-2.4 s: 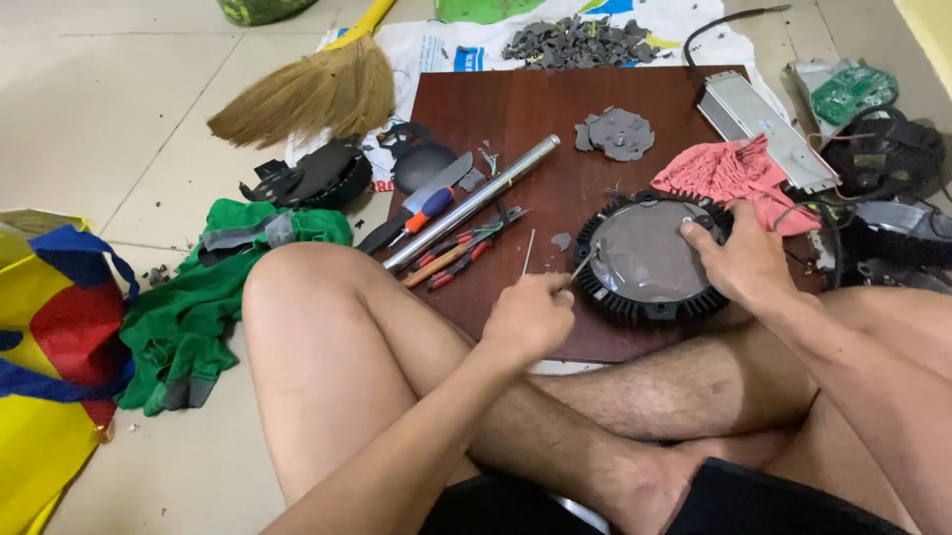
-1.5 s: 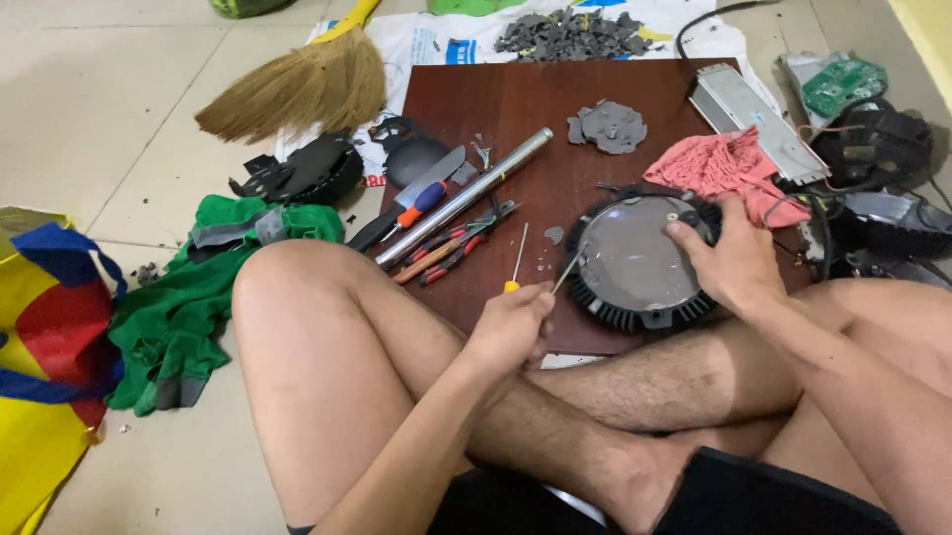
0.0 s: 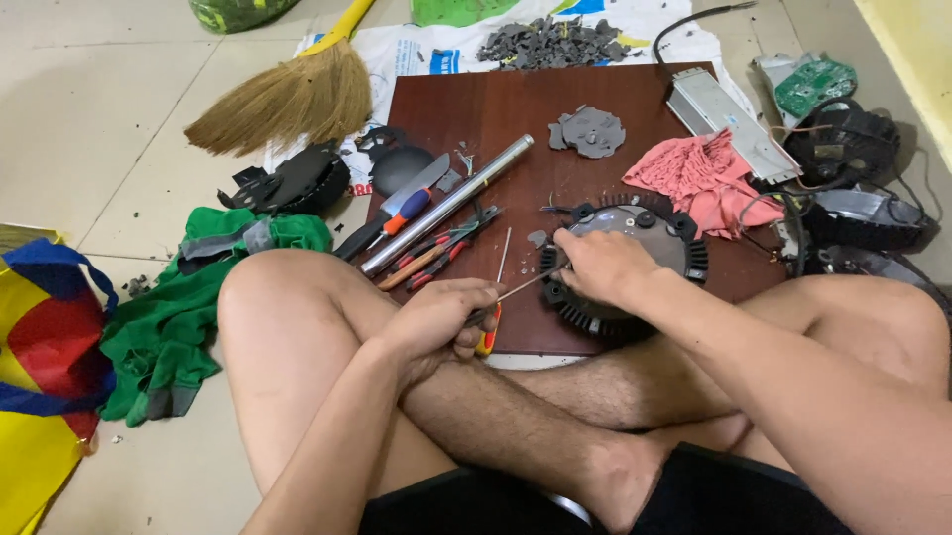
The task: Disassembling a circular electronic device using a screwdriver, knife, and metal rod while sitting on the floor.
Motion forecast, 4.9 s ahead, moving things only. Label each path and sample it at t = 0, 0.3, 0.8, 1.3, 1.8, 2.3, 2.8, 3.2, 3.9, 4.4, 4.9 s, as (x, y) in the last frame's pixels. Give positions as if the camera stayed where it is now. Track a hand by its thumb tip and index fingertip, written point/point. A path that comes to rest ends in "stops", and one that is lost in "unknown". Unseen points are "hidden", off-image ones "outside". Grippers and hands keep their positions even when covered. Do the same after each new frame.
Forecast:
round black finned device with gray face: (628, 265) (628, 265) (628, 265) (628, 265) (628, 265) (620, 257) (623, 242) (607, 218) (599, 222) (605, 221) (596, 212)
dark-handled screwdriver: (503, 297) (503, 292) (495, 251) (521, 270) (527, 283) hidden hidden hidden (525, 236) (544, 234) hidden
left hand: (493, 293)/(506, 289) (495, 289)/(506, 285) (494, 258)/(494, 254) (520, 287)/(518, 276) (522, 297)/(527, 284) (527, 306)/(530, 314) (532, 266)/(532, 275) (532, 223)/(529, 243) (507, 253)/(493, 256) (516, 267)/(500, 240) (520, 250)/(504, 246)
right hand: (566, 273)/(566, 250) (573, 270)/(571, 250) (583, 290)/(568, 275) (591, 289)/(577, 272) (660, 278)/(743, 249) (652, 259)/(724, 238) (638, 241)/(701, 218) (624, 220)/(686, 209) (620, 227)/(680, 196) (654, 239)/(684, 218) (642, 226)/(674, 204)

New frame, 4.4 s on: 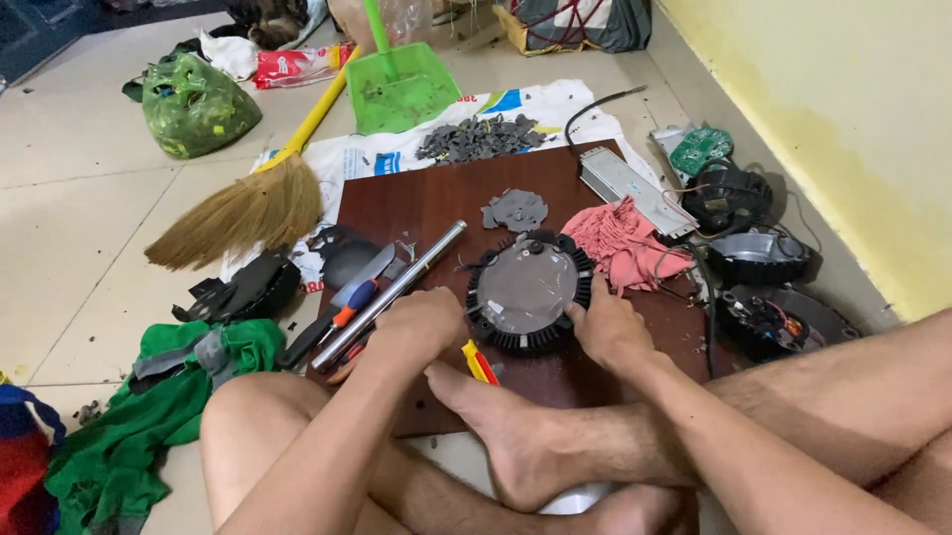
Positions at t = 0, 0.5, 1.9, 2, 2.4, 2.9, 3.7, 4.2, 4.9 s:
round black finned device with gray face: (528, 291) (526, 282) (527, 297) (529, 298) (530, 294) (554, 310) (584, 341) (562, 332) (565, 335)
dark-handled screwdriver: (469, 312) hidden (467, 350) (469, 354) (474, 366) (483, 383) (492, 360) (494, 342) (461, 355)
left hand: (444, 347)/(432, 323) (447, 330)/(437, 327) (452, 377)/(458, 371) (454, 390)/(463, 380) (516, 371)/(520, 362) (469, 403)/(484, 383) (470, 381)/(487, 373) (490, 360)/(499, 345) (455, 374)/(463, 355)
right hand: (572, 302)/(599, 280) (567, 290)/(595, 266) (548, 312)/(579, 324) (544, 310)/(577, 320) (540, 316)/(555, 319) (584, 311)/(621, 320) (596, 299)/(628, 288) (577, 296)/(617, 284) (579, 299)/(622, 291)

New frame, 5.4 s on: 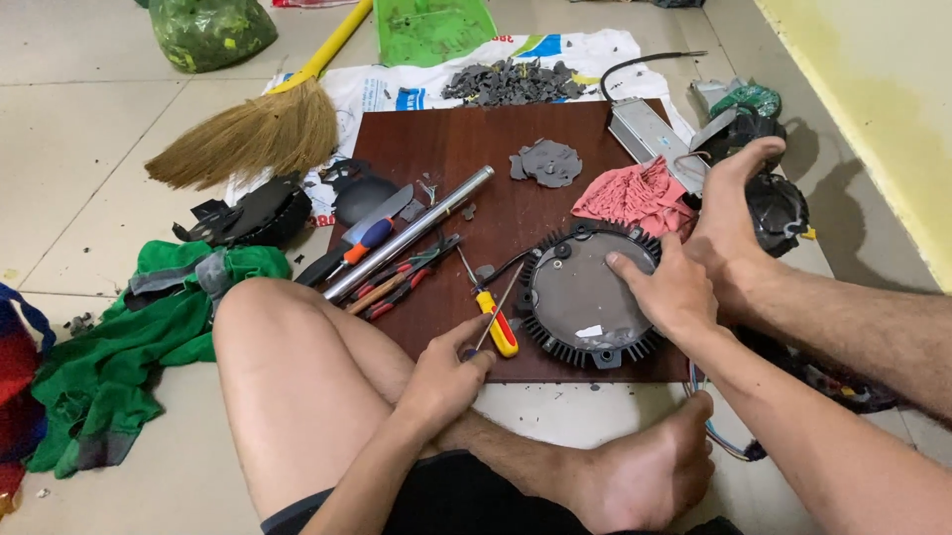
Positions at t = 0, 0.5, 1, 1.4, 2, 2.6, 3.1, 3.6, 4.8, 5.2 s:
round black finned device with gray face: (592, 293) (595, 294) (593, 291) (592, 287) (587, 269) (584, 273) (585, 292) (585, 288) (600, 280) (595, 277)
dark-handled screwdriver: (486, 328) (489, 328) (482, 333) (519, 311) (525, 325) (510, 319) (507, 313) (510, 310) (531, 314) (531, 299)
left hand: (487, 354)/(491, 319) (489, 359)/(492, 318) (480, 356)/(484, 324) (503, 337)/(514, 318) (503, 339)/(512, 340) (497, 342)/(507, 338) (493, 335)/(504, 334) (498, 362)/(504, 346) (524, 354)/(527, 321) (522, 327)/(533, 334)
right hand: (611, 252)/(656, 246) (630, 268)/(664, 251) (647, 279)/(675, 267) (615, 274)/(664, 247) (608, 267)/(671, 264) (634, 215)/(679, 223) (592, 278)/(662, 223) (602, 247)/(634, 235) (621, 236)/(657, 228) (617, 239)/(661, 212)

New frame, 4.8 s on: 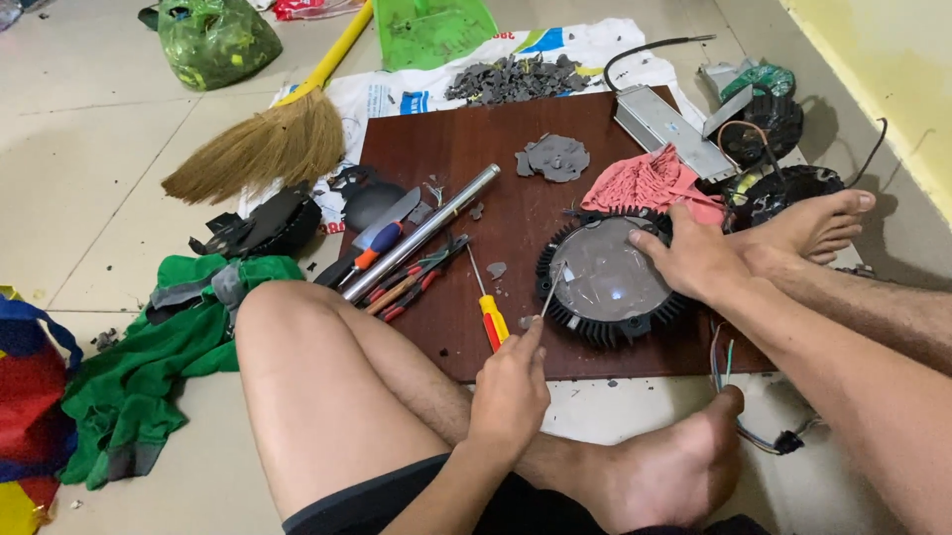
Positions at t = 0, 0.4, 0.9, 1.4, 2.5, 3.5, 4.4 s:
round black finned device with gray face: (613, 275) (609, 272) (610, 276) (613, 281) (618, 277) (623, 305) (623, 304)
dark-handled screwdriver: (543, 312) (543, 297) (541, 323) (550, 302) (557, 288) (506, 291) (511, 307)
left hand: (537, 353)/(539, 320) (534, 326)/(546, 333) (541, 344)/(539, 316) (542, 327)/(551, 304) (547, 313)/(557, 289) (499, 294)/(484, 302) (509, 308)/(488, 322)
right hand: (633, 229)/(671, 219) (629, 232)/(674, 203) (631, 233)/(672, 226) (639, 244)/(671, 231) (643, 241)/(674, 228) (630, 257)/(646, 229) (554, 293)/(583, 260)

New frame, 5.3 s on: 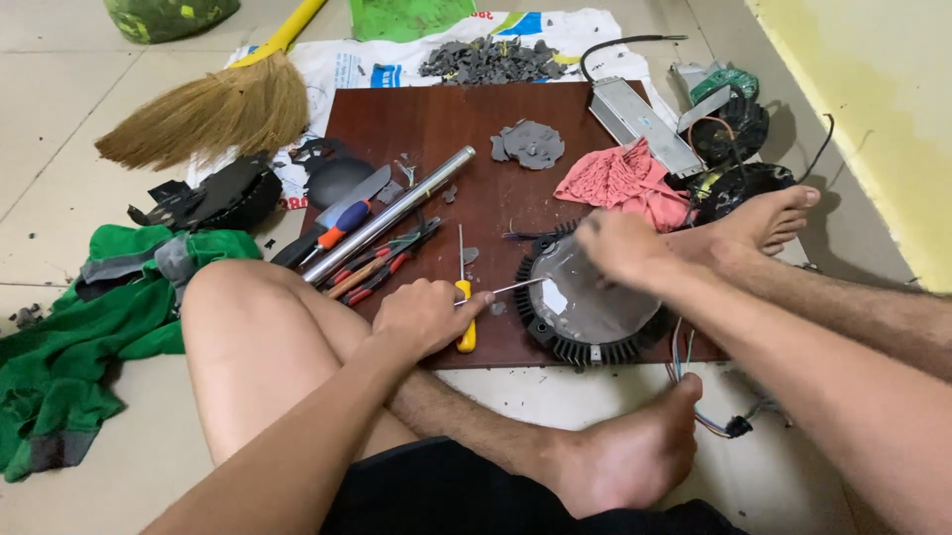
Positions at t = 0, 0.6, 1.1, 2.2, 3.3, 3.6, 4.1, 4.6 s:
dark-handled screwdriver: (488, 294) (519, 302) (518, 297) hidden (508, 280) stops
left hand: (482, 299)/(462, 306) (512, 323)/(507, 346) (495, 335)/(503, 314) (513, 294)/(502, 278) (483, 304)/(500, 291) (491, 305)/(492, 299) (483, 303)/(498, 295) (493, 302)/(515, 285)
right hand: (573, 240)/(576, 249) (593, 254)/(632, 231) (591, 247)/(659, 231) (588, 249)/(614, 221) (580, 249)/(610, 224) (579, 259)/(605, 227) (566, 258)/(603, 226) (577, 245)/(617, 208)

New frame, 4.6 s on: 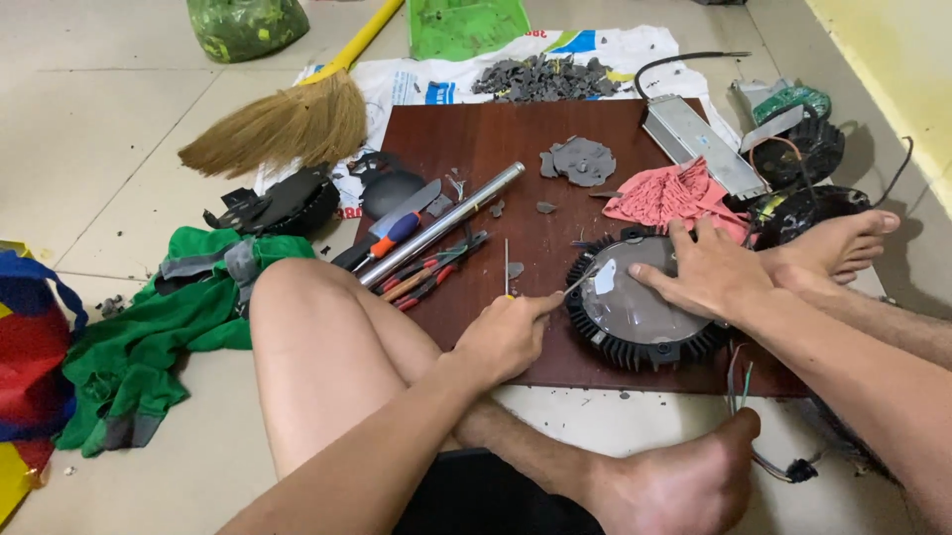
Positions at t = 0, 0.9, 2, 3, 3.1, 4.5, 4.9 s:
round black finned device with gray face: (644, 297) (643, 297) (636, 315) (646, 313) (648, 313) (630, 315) (630, 314)
dark-handled screwdriver: (562, 297) (559, 286) (516, 290) (567, 313) hidden hidden hidden
left hand: (540, 317)/(563, 301) (524, 313)/(555, 291) (519, 322)/(525, 287) (543, 336)/(543, 331) (568, 339)/(567, 343) (527, 304)/(534, 307) (531, 306)/(534, 309)
right hand: (629, 264)/(673, 227) (627, 263)/(669, 225) (615, 283)/(656, 247) (613, 268)/(658, 246) (612, 267)/(656, 249) (612, 269)/(665, 263) (613, 273)/(668, 263)

